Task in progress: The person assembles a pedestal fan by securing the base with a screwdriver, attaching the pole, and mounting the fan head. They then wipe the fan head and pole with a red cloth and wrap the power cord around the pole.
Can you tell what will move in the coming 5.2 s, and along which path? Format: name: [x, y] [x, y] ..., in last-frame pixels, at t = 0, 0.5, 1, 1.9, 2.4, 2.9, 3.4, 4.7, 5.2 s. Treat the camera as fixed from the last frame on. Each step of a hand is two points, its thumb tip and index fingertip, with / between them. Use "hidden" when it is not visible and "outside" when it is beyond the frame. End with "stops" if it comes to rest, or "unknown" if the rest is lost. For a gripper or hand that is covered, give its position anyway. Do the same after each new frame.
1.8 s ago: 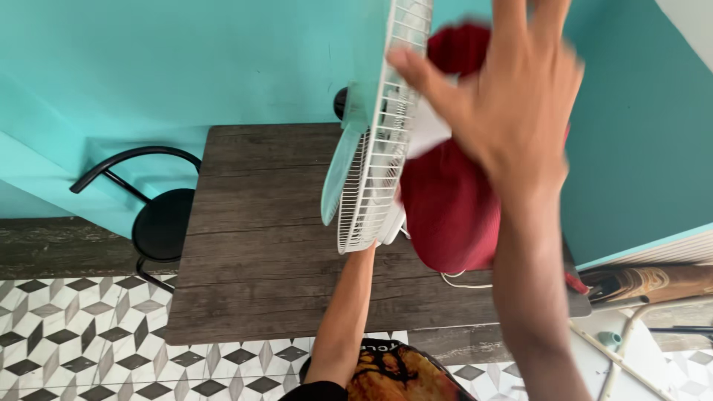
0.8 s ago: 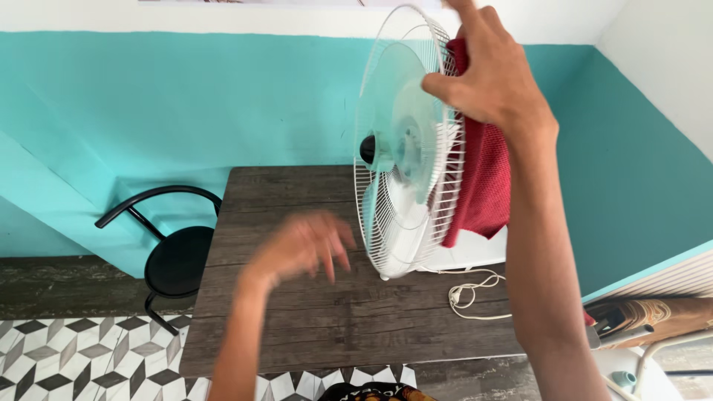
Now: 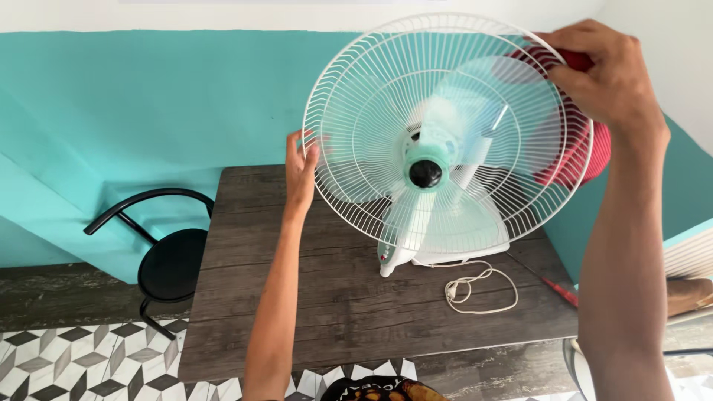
white and mint fan head: [437, 154] [445, 152] [439, 149] [435, 160] [426, 155] [427, 162] [428, 148] [415, 144] [417, 139]
red cloth: [574, 128] [584, 118] [469, 215] [424, 238] [415, 241] [406, 242] [365, 187] [451, 187] [427, 232]
left hand: [314, 147]/[308, 128] [321, 97]/[333, 88] [321, 112]/[331, 104] [307, 130]/[318, 122] [336, 140]/[313, 124] [329, 141]/[308, 127] [331, 138]/[317, 134] [317, 144]/[305, 138] [316, 140]/[303, 134]
right hand: [557, 69]/[543, 40] [578, 83]/[576, 46] [486, 210]/[501, 206] [442, 202]/[453, 194] [443, 189]/[454, 177] [437, 207]/[451, 201] [356, 198]/[361, 182] [504, 130]/[511, 123] [483, 200]/[491, 200]

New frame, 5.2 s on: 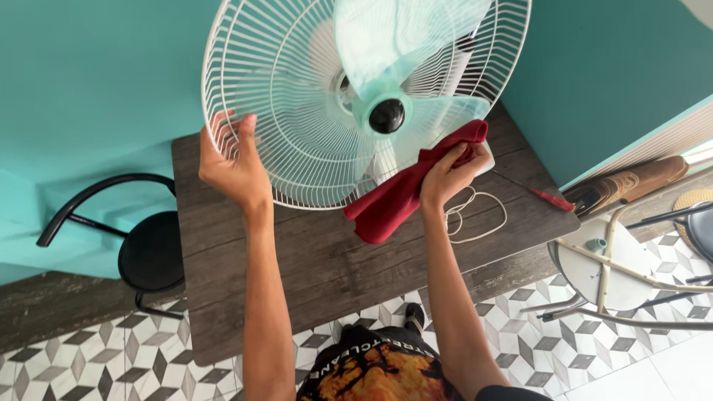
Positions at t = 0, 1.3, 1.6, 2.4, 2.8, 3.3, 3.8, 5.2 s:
white and mint fan head: [372, 89] [381, 106] [381, 102] [391, 114] [403, 116] [429, 96] [428, 98] [421, 90]
red cloth: [403, 192] [402, 245] stops
left hand: [249, 116]/[232, 110] [244, 115]/[221, 108] [240, 114]/[224, 103] [238, 106]/[237, 100] [233, 108]/[237, 100] [271, 88]/[275, 79] [277, 89]/[282, 82] [394, 199]/[371, 169]
right hand: [458, 142]/[467, 141] [467, 169]/[455, 151] [520, 116]/[490, 93] [389, 192]/[395, 169] [526, 152]/[526, 142] unknown

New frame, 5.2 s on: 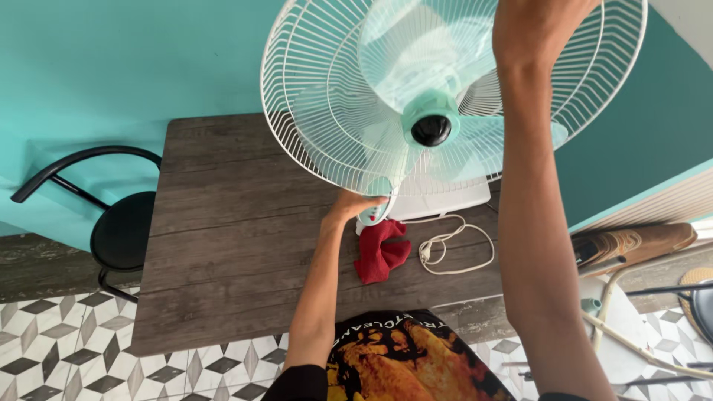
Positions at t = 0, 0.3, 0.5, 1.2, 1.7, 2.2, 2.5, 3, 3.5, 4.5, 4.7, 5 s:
white and mint fan head: [435, 98] [431, 96] [423, 96] [420, 85] [433, 96] [429, 32] [479, 9] outside outside outside outside outside
left hand: [388, 203]/[372, 169] [391, 205]/[378, 173] [392, 201]/[379, 177] [387, 196]/[375, 174] [390, 198]/[380, 179] [404, 181]/[392, 157] [414, 166]/[400, 140] [473, 98]/[444, 57] outside outside outside outside

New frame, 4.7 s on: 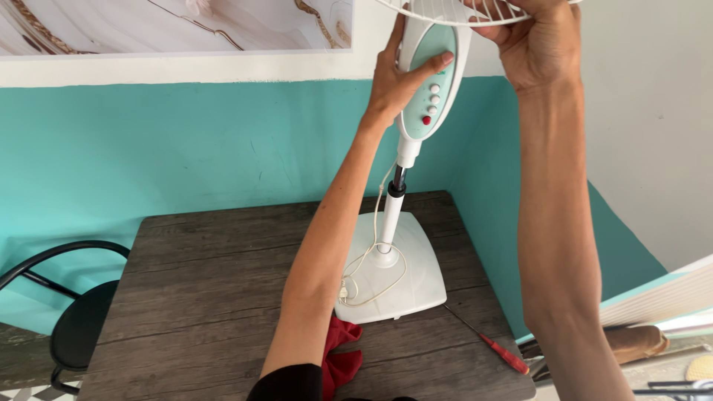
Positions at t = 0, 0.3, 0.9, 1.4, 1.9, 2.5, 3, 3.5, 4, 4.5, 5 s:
white and mint fan head: [435, 61] [431, 60] [434, 65] [429, 50] [427, 54] [428, 31] outside outside outside outside outside
left hand: [451, 62]/[415, 8] [449, 65]/[413, 9] [450, 70]/[415, 13] [428, 142]/[408, 119] [424, 152]/[409, 133] [425, 163]/[411, 146] [450, 68]/[415, 37] [453, 73]/[421, 32] [441, 63]/[428, 75] [445, 72]/[423, 48] [463, 83]/[436, 49]
right hand: outside outside outside [502, 5]/outside [495, 27]/[499, 3] [482, 44]/[494, 22] [493, 45]/[506, 24] [471, 99]/[494, 46] [459, 89]/[479, 55] [462, 91]/[473, 57] [470, 87]/[474, 68]

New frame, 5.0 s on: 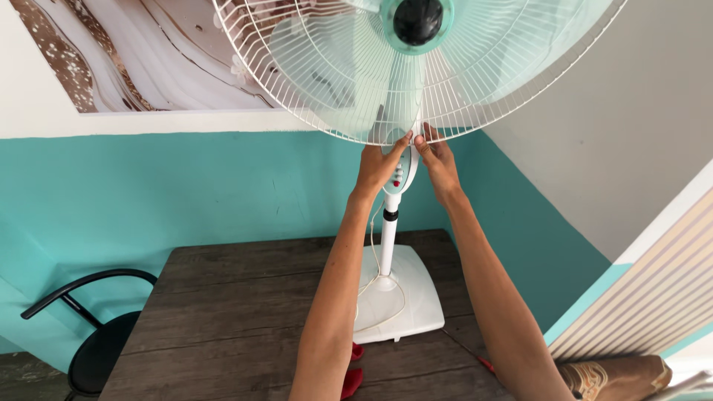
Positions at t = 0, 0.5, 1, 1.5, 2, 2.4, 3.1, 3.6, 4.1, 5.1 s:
white and mint fan head: [412, 65] [416, 77] [417, 90] [416, 92] [411, 150] [405, 162] [390, 190] [369, 139] [373, 124] [372, 72]
red cloth: [353, 374] [353, 374] [353, 374] [353, 374] [353, 374] [361, 364] [429, 228] [420, 177] [407, 174] [358, 131]
left hand: [411, 137]/[394, 114] [409, 152]/[392, 127] [417, 152]/[390, 130] [415, 160]/[384, 135] [351, 300]/[325, 290] [357, 368]/[350, 364] [385, 184]/[374, 182] [369, 133]/[339, 120] [371, 129]/[338, 111] [351, 120]/[352, 108]
right hand: [417, 140]/[428, 128] [399, 185]/[429, 150] [404, 184]/[419, 148] [404, 191]/[429, 159] [367, 353]/[377, 342] [358, 384]/[366, 367] [442, 202]/[443, 187] [393, 158]/[396, 142] [391, 160]/[390, 148] [370, 160]/[367, 130]

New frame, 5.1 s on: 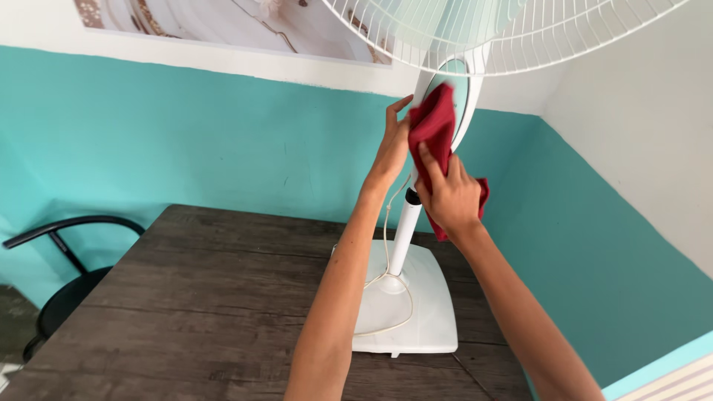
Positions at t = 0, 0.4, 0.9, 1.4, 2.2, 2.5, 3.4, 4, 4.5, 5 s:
white and mint fan head: [459, 50] [449, 61] [422, 115] [422, 115] hidden hidden hidden hidden hidden hidden
red cloth: [437, 134] [432, 89] [429, 185] [412, 283] [413, 381] outside outside outside outside outside
white power cord: [385, 296] [385, 296] [385, 296] [407, 212] [381, 373] [403, 396] outside outside outside outside
left hand: [408, 112]/[410, 98] [409, 115]/[427, 108] [434, 146]/[434, 131] [409, 227]/[402, 212] [383, 363]/[384, 350] [385, 392]/[394, 382] outside outside outside outside
right hand: [423, 168]/[427, 130] [443, 141]/[441, 113] [442, 197]/[445, 177] [419, 293]/[423, 277] [413, 382]/[437, 372] outside/[406, 391] outside outside outside outside

